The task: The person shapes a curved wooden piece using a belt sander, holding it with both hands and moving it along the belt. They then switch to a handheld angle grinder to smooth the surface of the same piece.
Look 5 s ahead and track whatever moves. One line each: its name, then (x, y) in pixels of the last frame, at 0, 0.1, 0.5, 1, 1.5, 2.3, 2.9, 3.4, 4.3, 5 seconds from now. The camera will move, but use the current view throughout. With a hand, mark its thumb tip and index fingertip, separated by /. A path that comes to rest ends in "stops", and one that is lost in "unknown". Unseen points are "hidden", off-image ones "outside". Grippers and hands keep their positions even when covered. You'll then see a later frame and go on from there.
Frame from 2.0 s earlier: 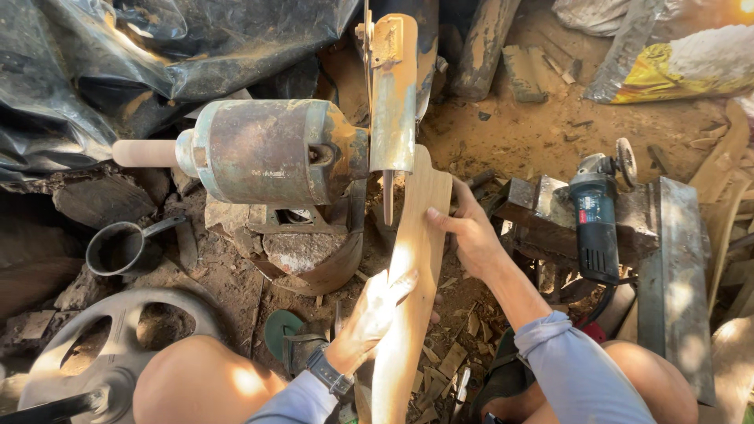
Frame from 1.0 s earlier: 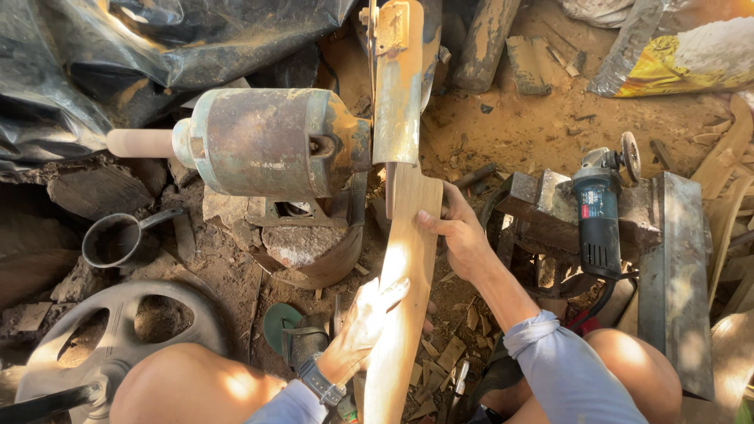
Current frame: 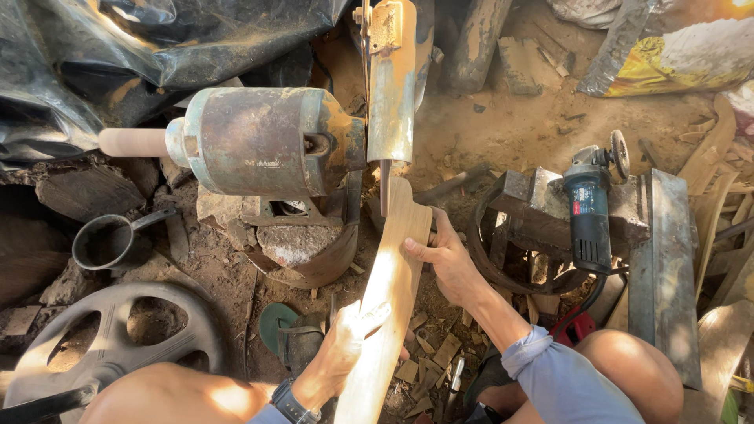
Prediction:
curved light wooden piece: (386, 304) (387, 305) (386, 310) (431, 283) (555, 265) (540, 233) (525, 213) (525, 217) (517, 221) (512, 224)
left hand: (385, 304)/(398, 312) (383, 307)/(398, 312) (382, 313)/(396, 314) (429, 316)/(430, 308) (383, 269)/(396, 274) (393, 253)/(407, 256) (380, 232)/(392, 233) (376, 231)/(385, 230) stops
right hand: (407, 240)/(421, 208) (406, 243)/(421, 210) (406, 251)/(422, 216) (460, 241)/(453, 214) (450, 234)/(442, 202) (438, 213)/(454, 215) (417, 188)/(437, 199) (414, 187)/(432, 197) stops

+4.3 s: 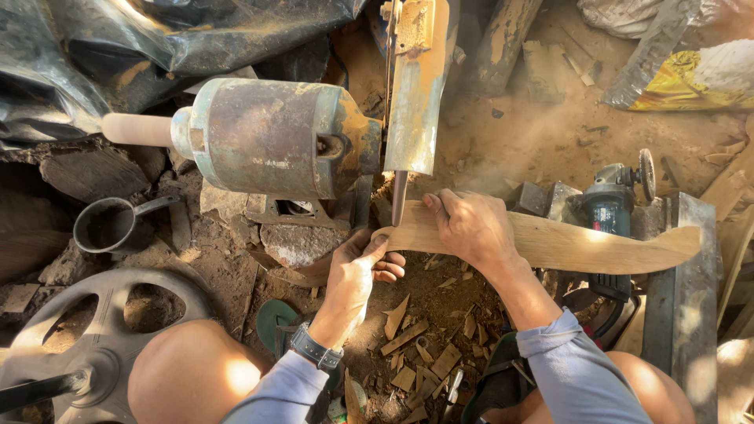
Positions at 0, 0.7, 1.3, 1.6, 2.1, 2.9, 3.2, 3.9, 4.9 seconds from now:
curved light wooden piece: (536, 243) (530, 245) (502, 269) (523, 235) (511, 224) (454, 269) (446, 271) (409, 298) (400, 277)
left hand: (380, 237)/(392, 234) (380, 237)/(389, 238) (415, 325)/(426, 312) (431, 367)/(445, 353) (452, 347)/(465, 306) (463, 365)/(426, 289) (429, 375)/(405, 315) (424, 404)/(393, 342) (413, 353)/(414, 347)
right hand: (425, 197)/(449, 213) (426, 200)/(445, 213) (523, 277)/(524, 247) (571, 223)/(538, 205) (503, 244)/(515, 229) (494, 225)/(494, 195) (478, 222)/(474, 190) (418, 228)/(414, 198) (415, 176)/(397, 187)

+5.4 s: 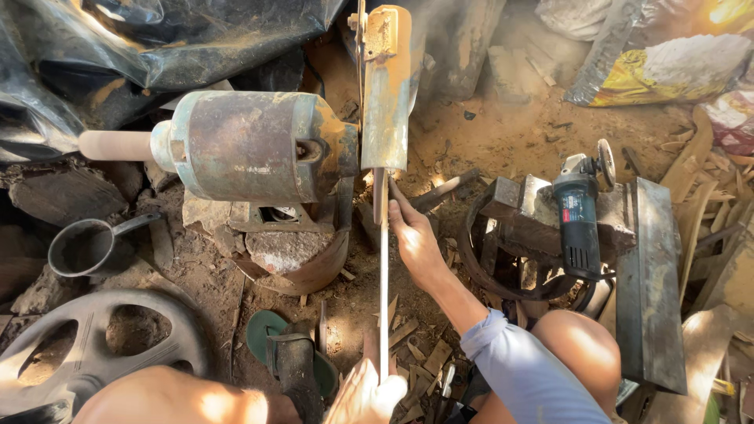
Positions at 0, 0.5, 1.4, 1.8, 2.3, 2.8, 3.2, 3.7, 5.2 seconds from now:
curved light wooden piece: (384, 289) (427, 287) (386, 270) (389, 247) (384, 290) (393, 253) (418, 258) (399, 272) (409, 265)
left hand: (410, 386)/(387, 357) (410, 359)/(378, 313) (374, 256)/(387, 267) (377, 239)/(387, 250) (371, 294)/(385, 305) (379, 246)/(393, 253) (402, 268)/(398, 253) (391, 311)/(399, 293) (265, 196)/(256, 200)
right hand: (392, 203)/(390, 186) (455, 215)/(444, 190) (394, 180)/(380, 177) (395, 168)/(379, 184) (391, 202)/(385, 186) (400, 173)/(383, 176) (446, 212)/(412, 210) (410, 228)/(387, 224) (403, 236)/(402, 248)

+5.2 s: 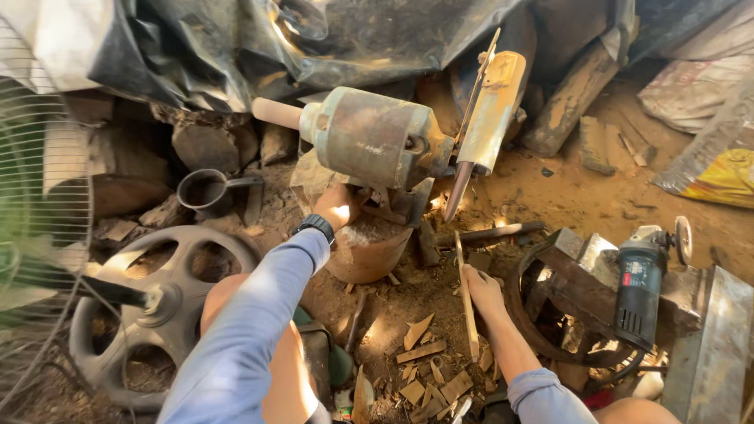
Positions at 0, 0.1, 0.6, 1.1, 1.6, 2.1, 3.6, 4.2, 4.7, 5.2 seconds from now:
curved light wooden piece: (467, 294) (472, 292) (476, 255) (460, 244) (452, 234) (462, 211) (460, 206) (460, 203) (455, 218) (490, 260)
left hand: (367, 193)/(356, 195) (369, 192)/(360, 194) (366, 198)/(362, 197) (436, 291)/(436, 282) (432, 281)/(436, 278) (436, 261)/(443, 264) (415, 235)/(451, 237) (431, 243)/(450, 248) (424, 292)/(440, 287) (432, 354)/(430, 339)
right hand: (469, 265)/(464, 278) (477, 263)/(471, 271) (489, 221)/(469, 232) (471, 213)/(468, 205) (472, 208)/(454, 205) (475, 199)/(454, 207) (469, 182)/(461, 181) (468, 188)/(456, 191) (467, 206)/(446, 212) (527, 241)/(494, 228)

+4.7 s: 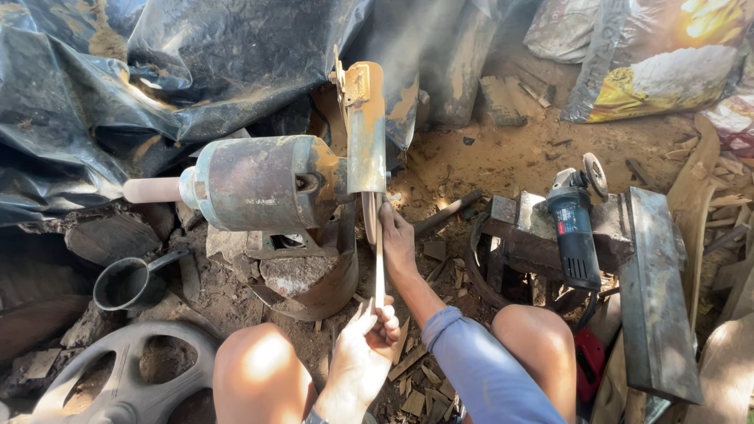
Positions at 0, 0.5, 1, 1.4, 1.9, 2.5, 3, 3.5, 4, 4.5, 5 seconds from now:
curved light wooden piece: (379, 224) (424, 254) (450, 233) (410, 226) (380, 201) (385, 214) (386, 208) (386, 226) (454, 241) (474, 311) (471, 290)
left hand: (373, 312)/(388, 300) (402, 369)/(397, 353) (426, 355)/(421, 338) (410, 325)/(416, 318) (370, 276)/(381, 268) (352, 262)/(364, 244) (356, 273)/(384, 266) (381, 321)/(394, 310) (381, 364)/(374, 350) (441, 321)/(470, 333) (457, 376)/(442, 346)
right hand: (387, 207)/(372, 218) (450, 224)/(417, 222) (487, 206)/(440, 198) (418, 206)/(406, 203) (388, 180)/(378, 196) (390, 182)/(386, 184) (385, 186)/(382, 185) (392, 206)/(380, 206) (473, 236)/(461, 222) (454, 287)/(468, 262) (497, 226)/(466, 209)

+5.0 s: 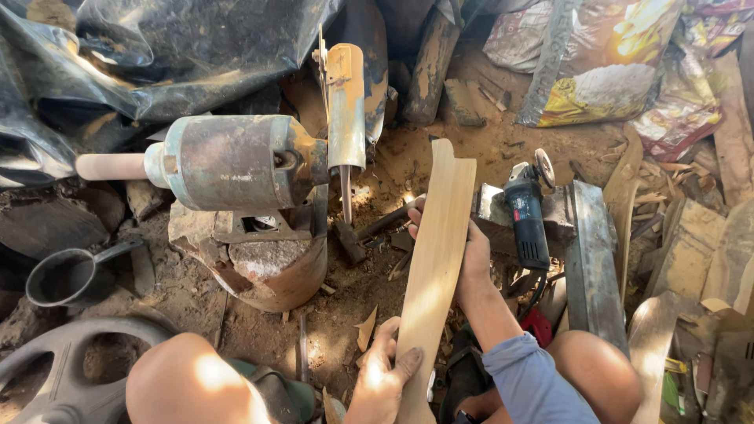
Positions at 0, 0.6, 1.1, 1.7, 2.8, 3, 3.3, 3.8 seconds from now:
curved light wooden piece: (434, 271) (380, 282) (354, 277) (355, 258) (383, 286) (382, 284) (357, 273) (358, 234)
left hand: (419, 349)/(406, 326) (404, 362)/(394, 356) (372, 326)/(369, 324) (374, 294)/(371, 293) (391, 335)/(368, 310) (377, 332)/(380, 311) (349, 309)/(361, 301) (349, 272)/(357, 270)
right hand: (457, 212)/(430, 197) (381, 219)/(371, 211) (359, 208)/(353, 197) (360, 186)/(346, 181) (409, 216)/(376, 221) (390, 213)/(369, 223) (365, 204)/(347, 214) (364, 183)/(353, 202)

